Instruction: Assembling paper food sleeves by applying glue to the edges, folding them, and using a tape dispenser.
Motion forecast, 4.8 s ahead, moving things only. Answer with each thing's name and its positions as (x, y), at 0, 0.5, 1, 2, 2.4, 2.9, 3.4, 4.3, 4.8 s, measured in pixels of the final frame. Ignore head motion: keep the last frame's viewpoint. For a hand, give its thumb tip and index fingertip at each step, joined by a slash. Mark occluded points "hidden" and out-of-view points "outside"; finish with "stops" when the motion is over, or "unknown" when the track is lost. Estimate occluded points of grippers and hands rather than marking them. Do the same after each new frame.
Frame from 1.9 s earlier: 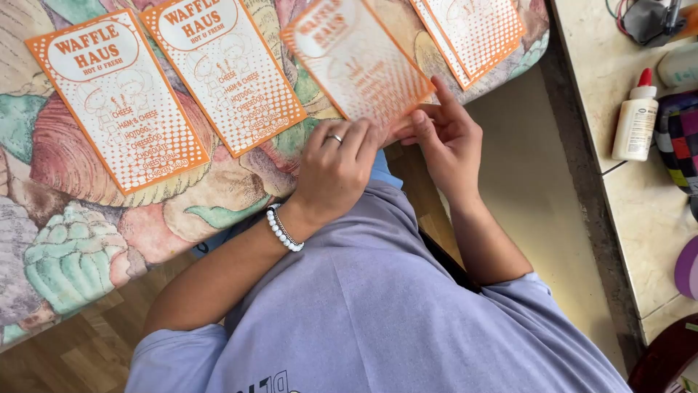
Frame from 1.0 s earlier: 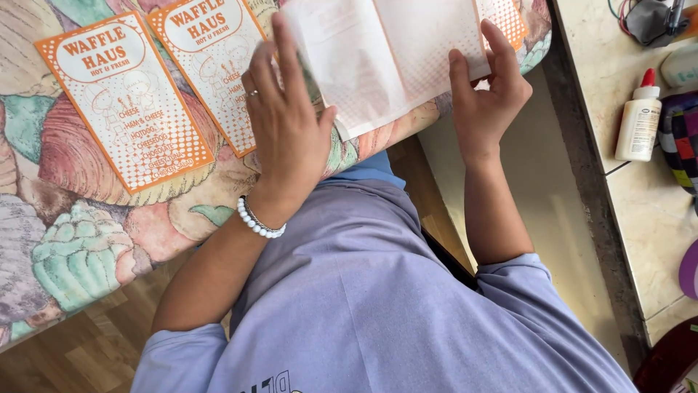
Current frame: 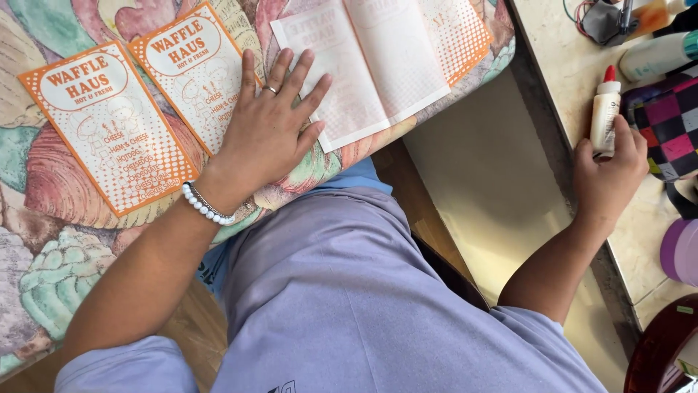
orange and white Waffle Haus paper sleeve: (362, 63) (360, 65) (357, 65) (354, 64) (355, 65) (357, 64) (366, 72) (370, 76) (373, 74)
white glue bottle with red tip: (605, 118) (668, 113) (596, 105) (373, 125) (364, 133) (373, 127) (390, 122) (406, 104) (409, 105)
left hand: (324, 123)/(331, 77) (328, 123)/(320, 71) (331, 123)/(333, 74) (332, 134)/(325, 84) stops
right hand: (592, 144)/(620, 116) outside/(678, 90) (644, 92)/(627, 67) (363, 119)/(391, 138) (355, 130)/(380, 147) (364, 122)/(385, 144) (387, 123)/(435, 128) (412, 92)/(422, 105) (415, 91)/(424, 107)

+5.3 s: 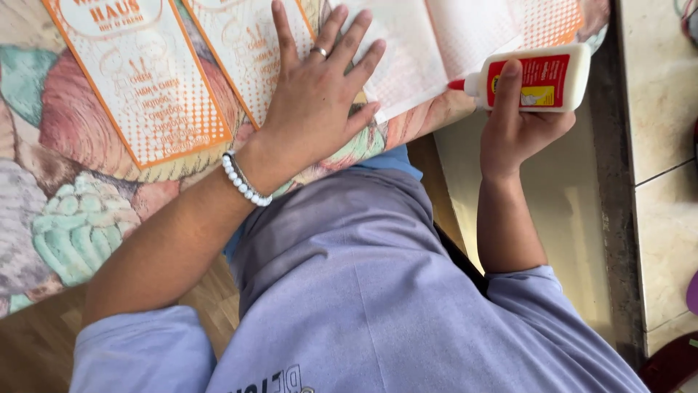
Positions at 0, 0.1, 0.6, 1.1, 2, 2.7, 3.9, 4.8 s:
orange and white Waffle Haus paper sleeve: (434, 35) (430, 28) (424, 25) outside (334, 49) (337, 53) (338, 58) (347, 62)
white glue bottle with red tip: (530, 81) (521, 83) (610, 81) (649, 82) (407, 100) (433, 92) (472, 65) (600, 27)
left hand: (381, 103)/(382, 43) (382, 103)/(381, 43) outside outside (290, 76)/(296, 61) (313, 135)/(296, 54) (313, 137)/(294, 56) (313, 136)/(309, 57)
right hand: (511, 64)/(513, 79) (502, 69)/(505, 86) (613, 68)/(603, 78) (669, 66)/(639, 79) (374, 102)/(396, 104) (396, 90)/(415, 106) (441, 55)/(454, 65) (608, 17)/(593, 3)

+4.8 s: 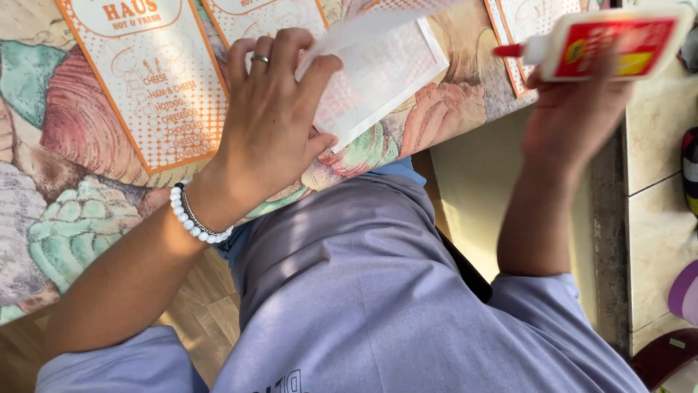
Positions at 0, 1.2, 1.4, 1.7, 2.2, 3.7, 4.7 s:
orange and white Waffle Haus paper sleeve: (371, 71) (421, 98) (403, 105) (359, 119) (362, 117) (422, 96) (397, 111)
white glue bottle with red tip: (609, 47) (667, 137) stops
left hand: (329, 143)/(335, 65) (443, 80)/(415, 72) (399, 105)/(384, 73) (349, 110)/(342, 102) (281, 123)/(271, 122) (306, 102)/(311, 98) (392, 163)/(385, 117)
right hand: (622, 39)/(604, 24) (482, 95)/outside (447, 75)/outside (383, 107)/(407, 42) (422, 113)/(444, 46) (540, 36)/outside (390, 134)/(385, 86)

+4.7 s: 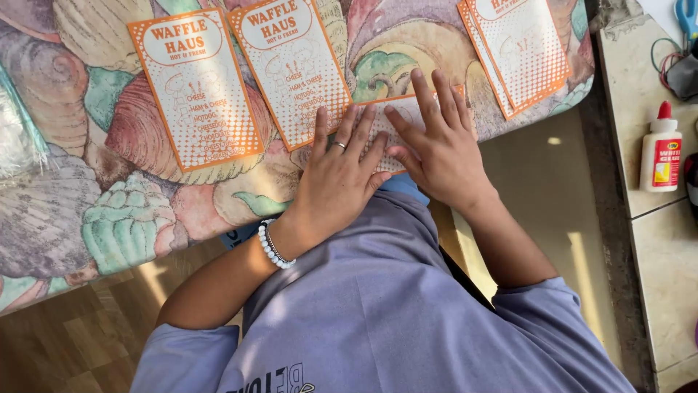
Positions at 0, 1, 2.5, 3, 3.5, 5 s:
orange and white Waffle Haus paper sleeve: (398, 129) (403, 132) (527, 39) stops
orange and white Waffle Haus paper sleeve: (292, 66) (292, 66) (294, 69) (343, 63) (368, 62) (375, 46)
white glue bottle with red tip: (661, 156) (661, 156) (661, 156) (661, 156) (661, 156) outside
left hand: (392, 174)/(387, 134) (389, 162)/(375, 113) (331, 115)/(349, 91) (333, 125)/(269, 72) (327, 117)/(347, 80) (338, 100)/(352, 81)
right hand: (390, 148)/(387, 107) (482, 109)/(479, 104) (433, 104)/(449, 63) (405, 78)/(406, 57) (453, 52)/(450, 31) outside

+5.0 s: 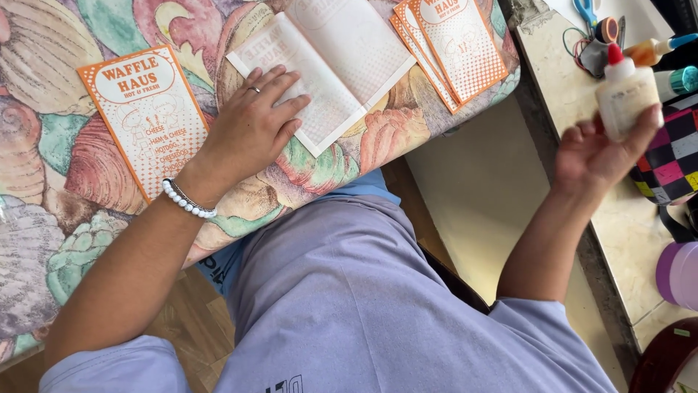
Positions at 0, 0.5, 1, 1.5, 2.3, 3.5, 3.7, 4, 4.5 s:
orange and white Waffle Haus paper sleeve: (324, 66) (326, 64) (324, 62) (326, 66) (323, 65) (335, 72) stops
white glue bottle with red tip: (628, 98) (521, 46) (464, 73) (365, 112) (361, 110) (361, 125) (391, 95) (364, 125) (382, 103)
left hand: (298, 118)/(308, 99) (302, 122)/(310, 93) (304, 127)/(307, 91) (311, 138)/(308, 91) (309, 137)/(308, 100) (316, 146)/(311, 102) stops
right hand: (654, 111)/(621, 87) (537, 52)/(517, 36) (432, 79)/(464, 61) (342, 121)/(360, 101) (334, 130)/(350, 123) (340, 125)/(349, 123) (372, 94)/(385, 99) (344, 124)/(357, 124) (363, 101)/(374, 100)

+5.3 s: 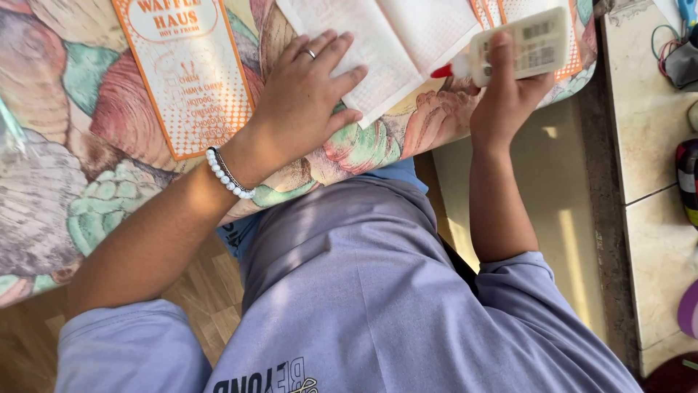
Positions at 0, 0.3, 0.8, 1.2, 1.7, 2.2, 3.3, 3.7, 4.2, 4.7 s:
orange and white Waffle Haus paper sleeve: (395, 38) (389, 32) (370, 25) (360, 23) (367, 34) (368, 40) (370, 37) (371, 35) (371, 40) (369, 42)
white glue bottle with red tip: (515, 49) (578, 57) (530, 64) (471, 68) (411, 106) (422, 95) (483, 59) (520, 41) (517, 45) (499, 48)
left hand: (357, 114)/(361, 71) (343, 70)/(355, 25) (359, 98)/(359, 61) (352, 113)/(362, 81) (345, 117)/(347, 92) stops
right hand: (502, 37)/(508, 44) (577, 47)/(564, 52) (516, 53)/(517, 59) (450, 63)/(455, 68) (382, 105)/(393, 105) (396, 94)/(405, 94) (460, 51)/(462, 62) (496, 31)/(497, 44) (494, 33)/(499, 43) (475, 35)/(478, 49)

